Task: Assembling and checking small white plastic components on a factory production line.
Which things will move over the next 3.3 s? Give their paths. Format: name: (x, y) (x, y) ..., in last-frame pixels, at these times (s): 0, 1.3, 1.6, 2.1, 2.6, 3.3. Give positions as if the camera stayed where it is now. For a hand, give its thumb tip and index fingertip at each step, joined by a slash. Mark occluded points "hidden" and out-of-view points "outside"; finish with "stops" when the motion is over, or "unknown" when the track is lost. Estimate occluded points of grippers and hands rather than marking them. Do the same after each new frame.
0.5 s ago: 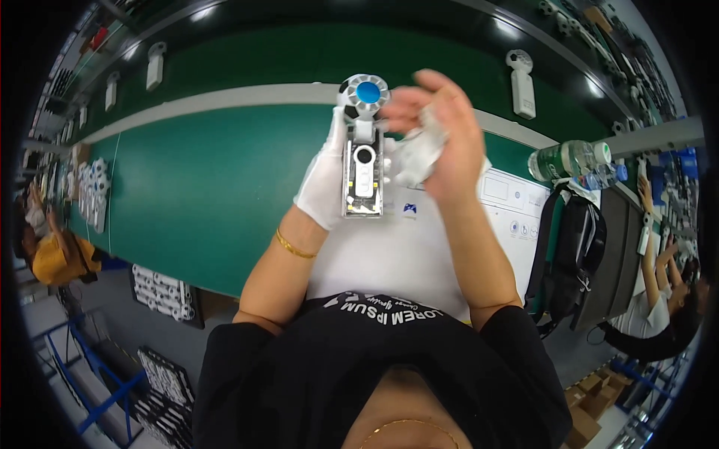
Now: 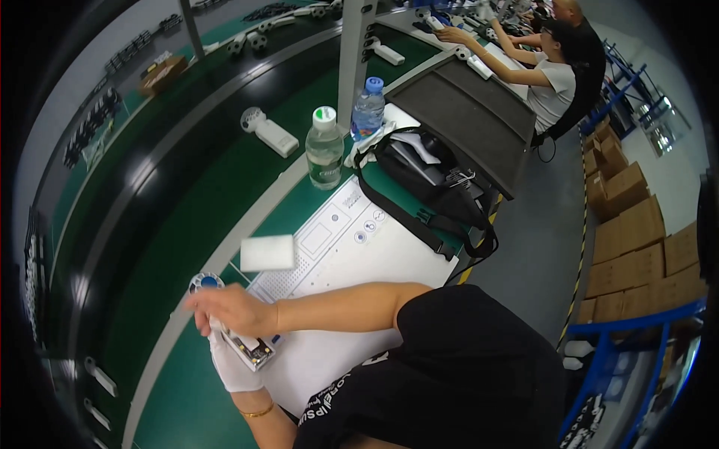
white handheld device with round soccer-ball head: (234, 326) (169, 229) stops
clear water bottle with green label: (325, 152) (325, 152) (316, 157) (272, 281) (273, 351) (275, 354)
white wiping cloth: hidden hidden hidden (268, 170) (266, 283) (269, 292)
left hand: (216, 326)/(218, 319) (179, 296)/(161, 286) (178, 297)/(163, 287) (255, 282)/(252, 254) (241, 316)/(287, 321) (237, 318)/(288, 321)
right hand: (206, 315)/(194, 315) (303, 95)/(300, 86) (294, 108)/(289, 99) (239, 173)/(226, 168) (239, 261)/(228, 267) (245, 267)/(232, 273)

